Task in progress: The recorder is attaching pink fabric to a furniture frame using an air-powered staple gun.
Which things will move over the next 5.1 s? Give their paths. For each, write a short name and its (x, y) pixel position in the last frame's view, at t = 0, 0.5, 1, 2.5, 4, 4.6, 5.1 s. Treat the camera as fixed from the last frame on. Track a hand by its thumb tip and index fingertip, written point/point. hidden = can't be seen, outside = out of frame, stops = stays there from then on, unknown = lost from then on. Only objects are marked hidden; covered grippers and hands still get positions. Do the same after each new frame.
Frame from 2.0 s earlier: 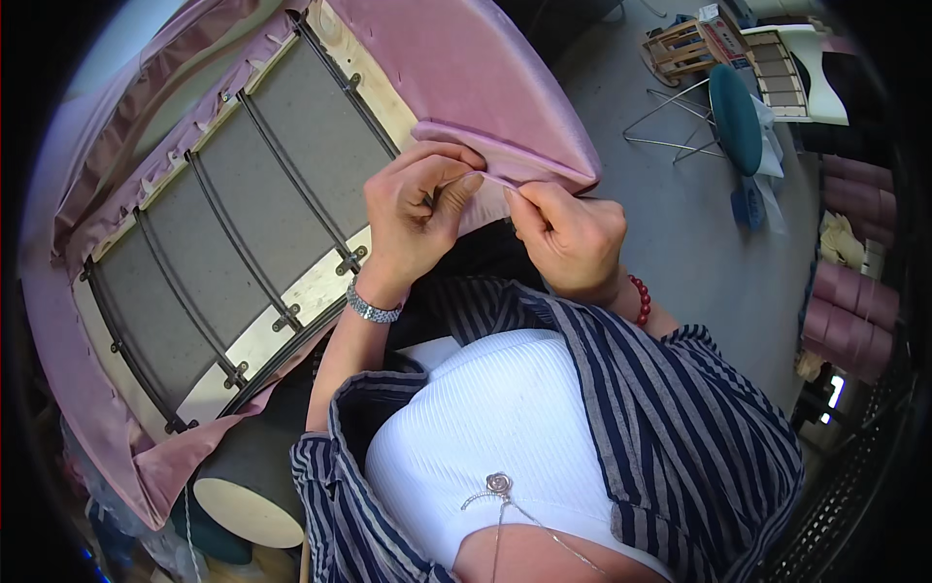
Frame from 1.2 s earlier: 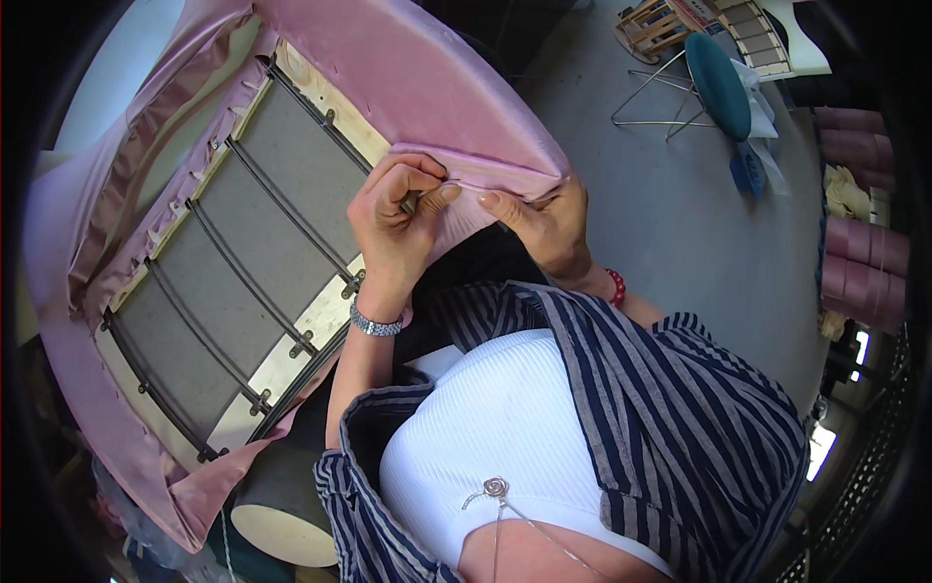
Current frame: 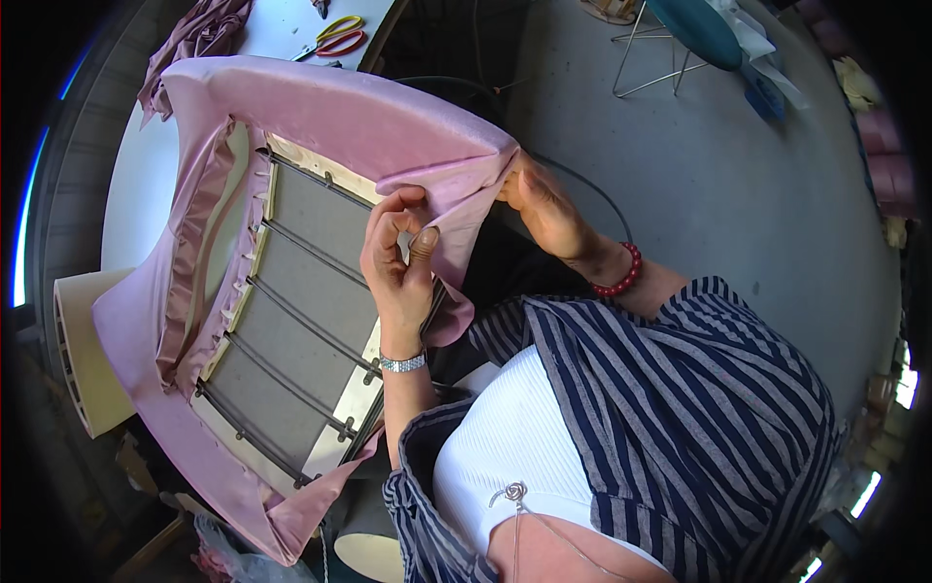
wooden chair frame with pink fabric cover: (291, 270) (288, 274) (282, 275) (284, 295) stops
small metal hand tool: (405, 248) (403, 248) (402, 242) hidden hidden (417, 220) (409, 218)
left hand: (432, 226)/(416, 234) (435, 232)/(417, 237) (430, 218)/(417, 225) (448, 236)/(435, 245) (439, 224)/(425, 229) (439, 200)/(426, 203) (440, 197)/(423, 192)
right hand: (515, 166)/(472, 148) (478, 207)/(475, 166) (472, 203)/(477, 169) (481, 214)/(464, 196) (480, 171)/(464, 82) (484, 178)/(483, 74) (457, 201)/(452, 161)

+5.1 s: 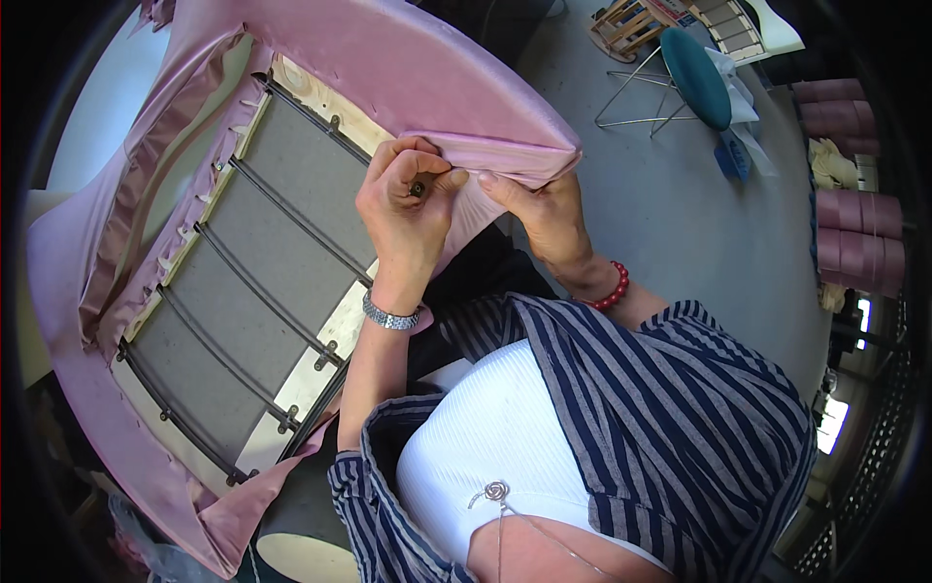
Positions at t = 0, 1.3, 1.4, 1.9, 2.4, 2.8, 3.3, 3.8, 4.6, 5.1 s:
wooden chair frame with pink fabric cover: (259, 240) (256, 180) (248, 180) (252, 172) (236, 234) (242, 246) (250, 246) stops
blue pneumatic staple gun: hidden (356, 6) (356, 6) (337, 17) outside (668, 134) (500, 237) (500, 231) (509, 273) (503, 258)
left hand: (455, 175)/(444, 164) (459, 193)/(443, 149) (449, 202)/(441, 159) (464, 214)/(443, 174) (472, 187)/(452, 140) (475, 165)/(456, 121) (472, 161)/(465, 122) (482, 163)/(461, 122) (475, 159)/(458, 124) (465, 157)/(458, 124)
right hand: (482, 182)/(483, 141) (425, 21)/(424, 11) (376, 37)/(378, 19) (307, 68)/(307, 56) outside (660, 230)/(676, 215) (574, 278)/(554, 198) (571, 275)/(552, 201) (570, 303)/(560, 256) (562, 294)/(546, 233)

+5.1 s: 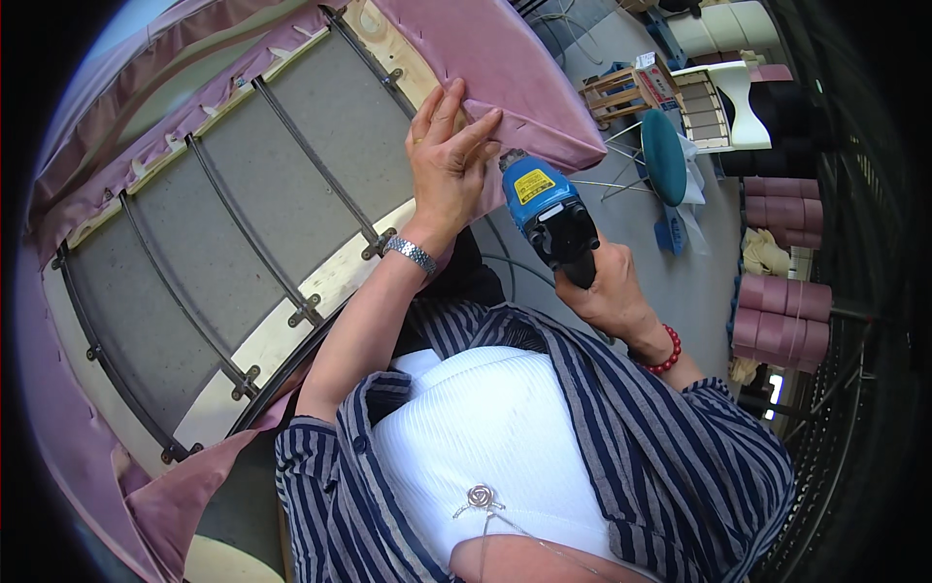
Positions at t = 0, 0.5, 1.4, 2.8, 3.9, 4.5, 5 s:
wooden chair frame with pink fabric cover: (245, 179) (246, 179) (249, 177) (257, 162) (239, 221) (241, 227) (238, 220)
blue pneumatic staple gun: (550, 219) (552, 251) (569, 234) hidden hidden hidden hidden
left hand: (489, 146)/(499, 115) (486, 144)/(497, 114) (484, 147)/(496, 118) (406, 274)/(412, 264) (304, 381)/(292, 368) (297, 419)/(297, 413) (320, 380)/(315, 346)
right hand: (562, 273)/(557, 219) (564, 302)/(562, 232) (567, 283)/(572, 221) (400, 63)/(391, 41) (411, 279)/(402, 269) (424, 285)/(423, 283) (410, 286)/(391, 279)

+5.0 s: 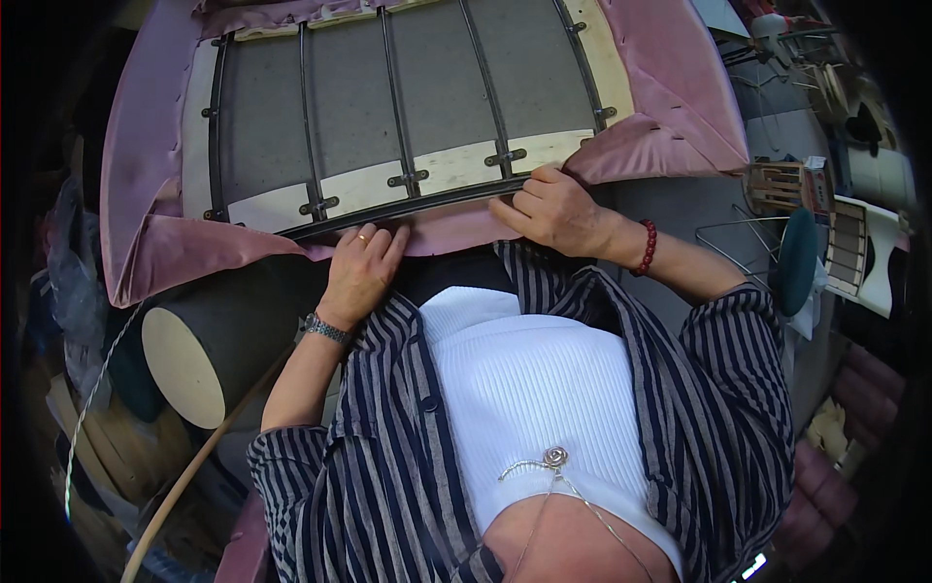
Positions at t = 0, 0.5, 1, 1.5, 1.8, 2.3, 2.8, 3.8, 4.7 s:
wooden chair frame with pink fabric cover: (396, 85) (395, 74) (389, 76) (390, 75) (383, 70) (386, 73) (379, 62) (364, 57) (399, 19)
left hand: (389, 261)/(403, 228) (385, 233)/(387, 231) (391, 223)/(394, 208) (414, 202)/(419, 188) (427, 174)/(421, 176) (429, 150)/(421, 159) (431, 146)/(425, 143) (448, 118)/(477, 101) (405, 136)/(452, 111)
right hand: (520, 220)/(505, 203) (499, 205)/(498, 204) (505, 185)/(499, 181) (502, 171)/(498, 164) (502, 138)/(503, 136) (489, 124)/(497, 122) (487, 120)/(495, 117) (478, 88)/(490, 85) (593, 78)/(604, 69)

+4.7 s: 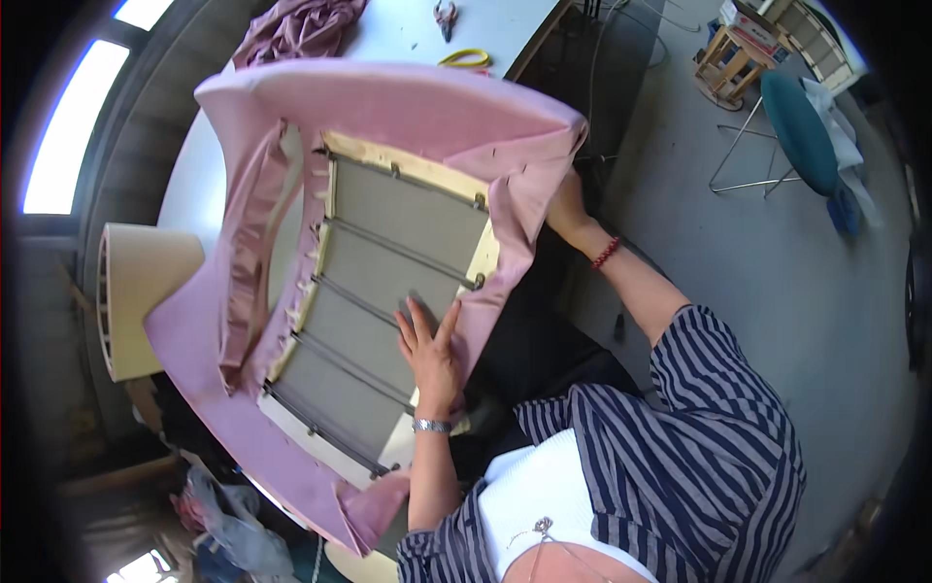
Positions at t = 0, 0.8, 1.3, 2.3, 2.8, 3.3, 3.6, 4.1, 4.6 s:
wooden chair frame with pink fabric cover: (364, 270) (360, 275) (369, 285) (372, 295) stops
blue pneumatic staple gun: hidden hidden outside (508, 278) (498, 271) (498, 289) (489, 297) (488, 306) (471, 316)
left hand: (441, 345)/(456, 306) (446, 350)/(460, 312) (448, 336)/(463, 292) (449, 327)/(460, 279) (449, 325)/(460, 278) (451, 317)/(458, 277) (451, 313)/(456, 279) (448, 311)/(431, 284) (446, 313)/(441, 299)
right hand: (525, 179)/(525, 163) (418, 164)/(416, 151) (543, 17)/(561, 25) (549, 304)/(526, 276) (538, 295)/(518, 270) (542, 304)/(528, 287) (533, 315)/(509, 292) (531, 321)/(501, 298) (518, 332)/(488, 307)

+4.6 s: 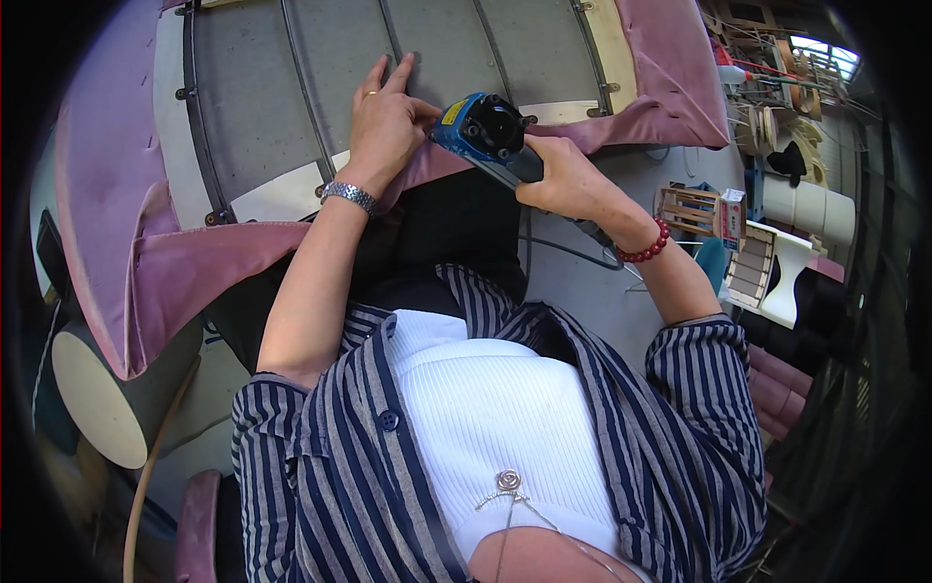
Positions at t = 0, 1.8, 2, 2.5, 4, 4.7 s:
wooden chair frame with pink fabric cover: (371, 51) (301, 109) (301, 109) (335, 86) (368, 71) (365, 67)
blue pneumatic staple gun: (491, 138) (518, 46) (484, 49) (494, 63) stops
left hand: (426, 121)/(439, 106) outside (567, 571)/outside (342, 249)/(362, 208) (342, 204)/(337, 201) (364, 194)/(330, 169)
right hand: (524, 190)/(500, 149) (495, 62)/(513, 8) (479, 84)/(495, 26) (408, 190)/(395, 176) (389, 165)/(385, 160) (372, 149)/(369, 145)

